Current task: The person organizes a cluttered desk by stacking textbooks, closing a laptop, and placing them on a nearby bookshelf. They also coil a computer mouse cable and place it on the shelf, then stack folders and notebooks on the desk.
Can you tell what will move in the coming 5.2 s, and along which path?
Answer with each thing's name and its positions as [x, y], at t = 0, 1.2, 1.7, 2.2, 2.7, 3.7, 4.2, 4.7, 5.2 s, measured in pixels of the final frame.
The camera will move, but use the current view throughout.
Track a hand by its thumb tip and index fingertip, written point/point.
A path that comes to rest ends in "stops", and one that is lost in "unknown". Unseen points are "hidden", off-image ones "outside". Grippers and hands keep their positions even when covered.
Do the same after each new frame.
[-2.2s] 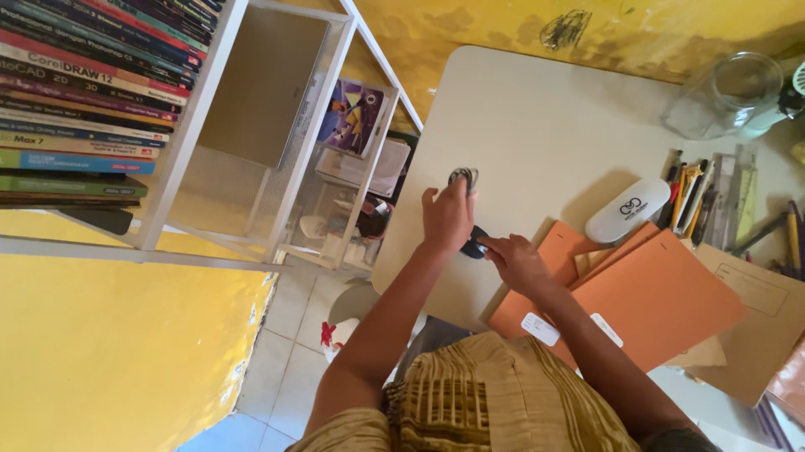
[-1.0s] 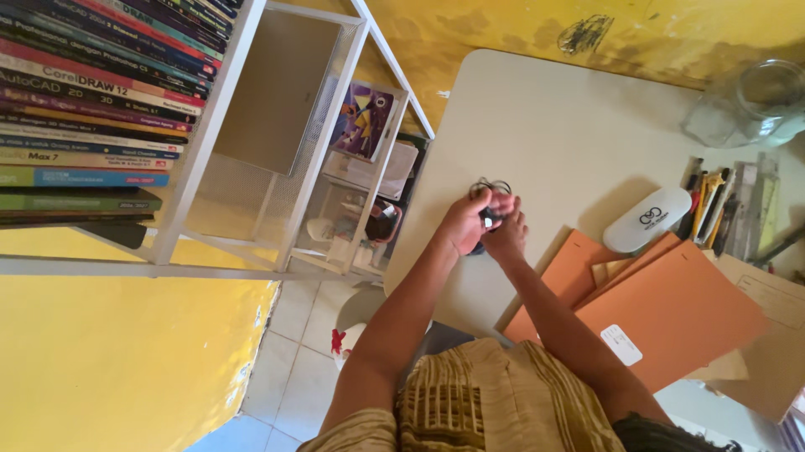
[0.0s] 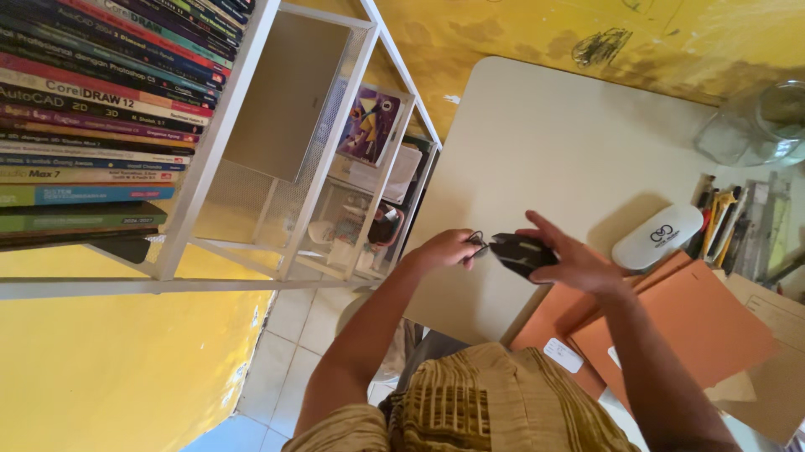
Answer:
black wired computer mouse: [521, 255] [283, 114] [276, 112] [268, 110] [259, 108] stops
white glasses case: [658, 236] [658, 236] [658, 236] [658, 236] [658, 236] [648, 232] [559, 218] [432, 177] [286, 60]
left hand: [479, 248]/[475, 253] [256, 137]/[259, 134] [266, 143]/[267, 144] [271, 146]/[268, 147] [265, 146]/[250, 139] [559, 285]/[556, 276] [528, 238]/[518, 228] [440, 184]/[431, 171] [343, 160]/[341, 151]
right hand: [536, 278]/[528, 214] [276, 130]/[262, 80] [259, 117]/[261, 110] [262, 126]/[267, 117] [333, 166]/[332, 134] [597, 250]/[656, 227] [550, 258]/[588, 222] [448, 219]/[473, 169] [317, 102]/[318, 47]

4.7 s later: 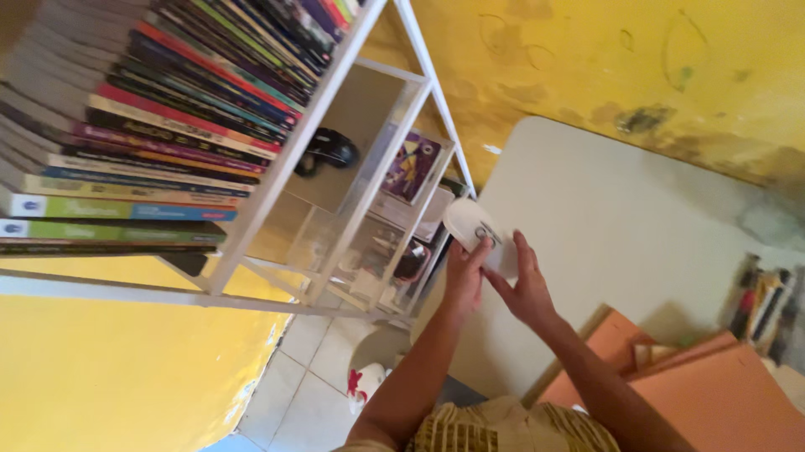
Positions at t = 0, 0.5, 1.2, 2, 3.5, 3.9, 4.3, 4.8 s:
white glasses case: [481, 235] [363, 113] [359, 123] [345, 114] stops
mint green portable fan: outside outside outside outside outside [766, 258] [520, 239] [334, 236]
left hand: [487, 241]/[478, 226] [396, 203]/[394, 194] [383, 184]/[384, 177] [483, 290]/[486, 286] [609, 323]/[610, 321] [603, 302]/[596, 281] [500, 278]/[479, 249] [346, 267]/[321, 254]
right hand: [489, 274]/[520, 232] [381, 149]/[390, 103] [358, 133]/[369, 98] [533, 294]/[534, 286] outside [748, 276]/[763, 257] [513, 265]/[513, 248] [335, 258]/[330, 234]

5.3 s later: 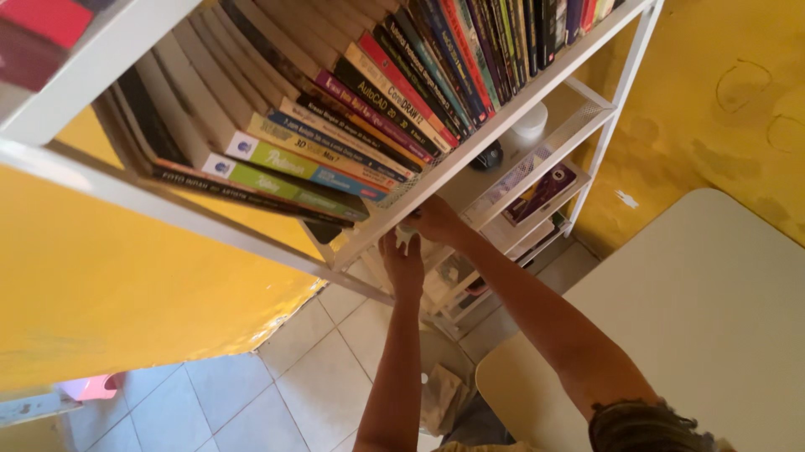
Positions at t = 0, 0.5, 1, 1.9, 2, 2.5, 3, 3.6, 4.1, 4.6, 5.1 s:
left hand: [415, 238]/[395, 222] [389, 213]/[379, 206] [391, 204]/[375, 198] [649, 417]/[647, 390] outside/[691, 448] outside outside [611, 412]/[610, 391] [627, 439]/[634, 416] outside outside
right hand: [400, 220]/[403, 196] [382, 194]/[385, 168] [383, 193]/[386, 167] outside outside outside outside outside outside outside outside

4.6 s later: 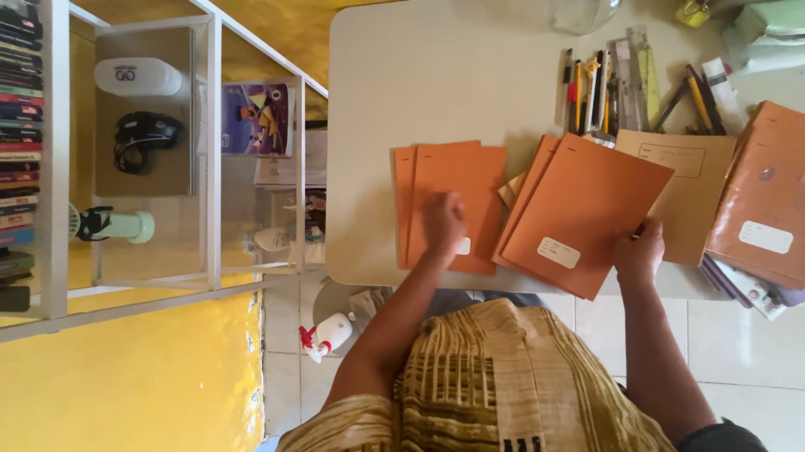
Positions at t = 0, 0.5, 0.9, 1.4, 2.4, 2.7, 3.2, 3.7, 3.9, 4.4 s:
pair of orange notebooks: [589, 215] [574, 216] [453, 208] [467, 204] [443, 204] [443, 204] [443, 204] [443, 204] [443, 204] hidden
stack of glossy orange notebooks: [769, 195] [769, 195] [769, 195] [769, 195] [729, 185] [736, 186] outside [567, 196] [544, 200] [463, 211]
left hand: [459, 205]/[457, 196] [516, 244]/[515, 222] [419, 244]/[416, 223] [433, 238]/[409, 218] [557, 226]/[554, 199] [588, 235]/[585, 212] [580, 222]/[574, 211] [541, 214]/[539, 199] [511, 218]/[502, 205] [425, 225]/[403, 215]
right hand: [622, 230]/[634, 222] [606, 232]/[615, 225] [495, 216]/[497, 199] [508, 200]/[507, 192] [721, 230]/[797, 236] [748, 231]/[775, 235] outside [631, 240]/[628, 229] [599, 238]/[595, 232] [508, 249]/[505, 234]

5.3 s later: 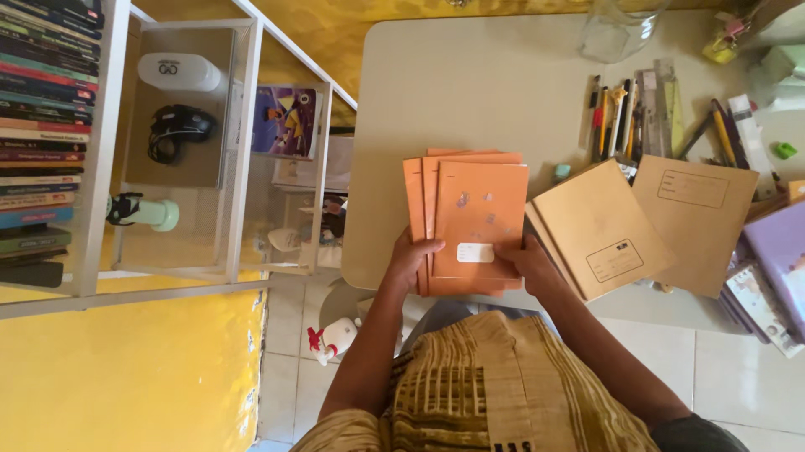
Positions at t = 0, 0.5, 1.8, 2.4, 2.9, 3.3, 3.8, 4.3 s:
stack of glossy orange notebooks: [472, 220] [454, 204] [454, 227] [434, 193] stops
tan notebook with black logo label: [601, 229] [601, 229] [601, 229] [601, 229] [601, 229] [601, 225] [607, 235] [637, 230]
tan notebook with printed label: [550, 247] [550, 247] [550, 247] [550, 247] [550, 247] [550, 247] [560, 245] [559, 233]
left hand: [439, 245]/[433, 221] [420, 233]/[418, 223] [427, 239]/[417, 223] [413, 215]/[406, 220] [416, 216]/[393, 214] [453, 208]/[443, 207] [560, 253]/[555, 251] [530, 227]/[535, 235]
right hand: [499, 246]/[505, 237] [487, 226]/[489, 212] [482, 236]/[489, 210] [468, 207]/[479, 180] [465, 212]/[484, 178] [580, 203]/[606, 173] [640, 245]/[668, 222] [677, 247]/[676, 244]

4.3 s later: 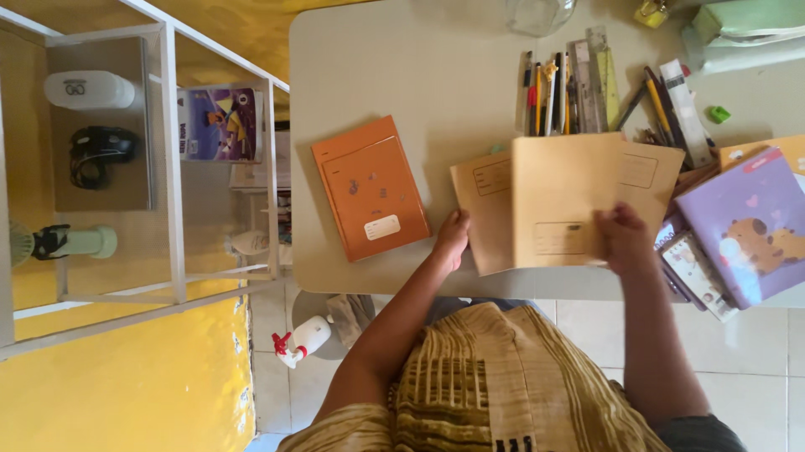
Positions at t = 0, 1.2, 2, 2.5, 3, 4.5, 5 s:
tan notebook with black logo label: [566, 201] [505, 215] [502, 160] [508, 173] [495, 237] hidden hidden
tan notebook with printed label: [485, 213] [458, 195] [486, 177] [506, 163] [495, 244] hidden hidden
brown notebook with printed label: [649, 188] [653, 161] [505, 218] [500, 219] [495, 230] [353, 185] [355, 186]
left hand: [466, 209]/[473, 216] [476, 220]/[471, 213] [480, 221]/[467, 219] [465, 229]/[463, 206] [472, 250]/[444, 221] [334, 212]/[320, 206] [337, 214]/[319, 205]
right hand: [601, 214]/[601, 211] [674, 196]/[677, 194] [542, 220]/[560, 192] [533, 222]/[539, 198] [520, 239]/[525, 216] [386, 193]/[384, 174] [396, 198]/[398, 174]

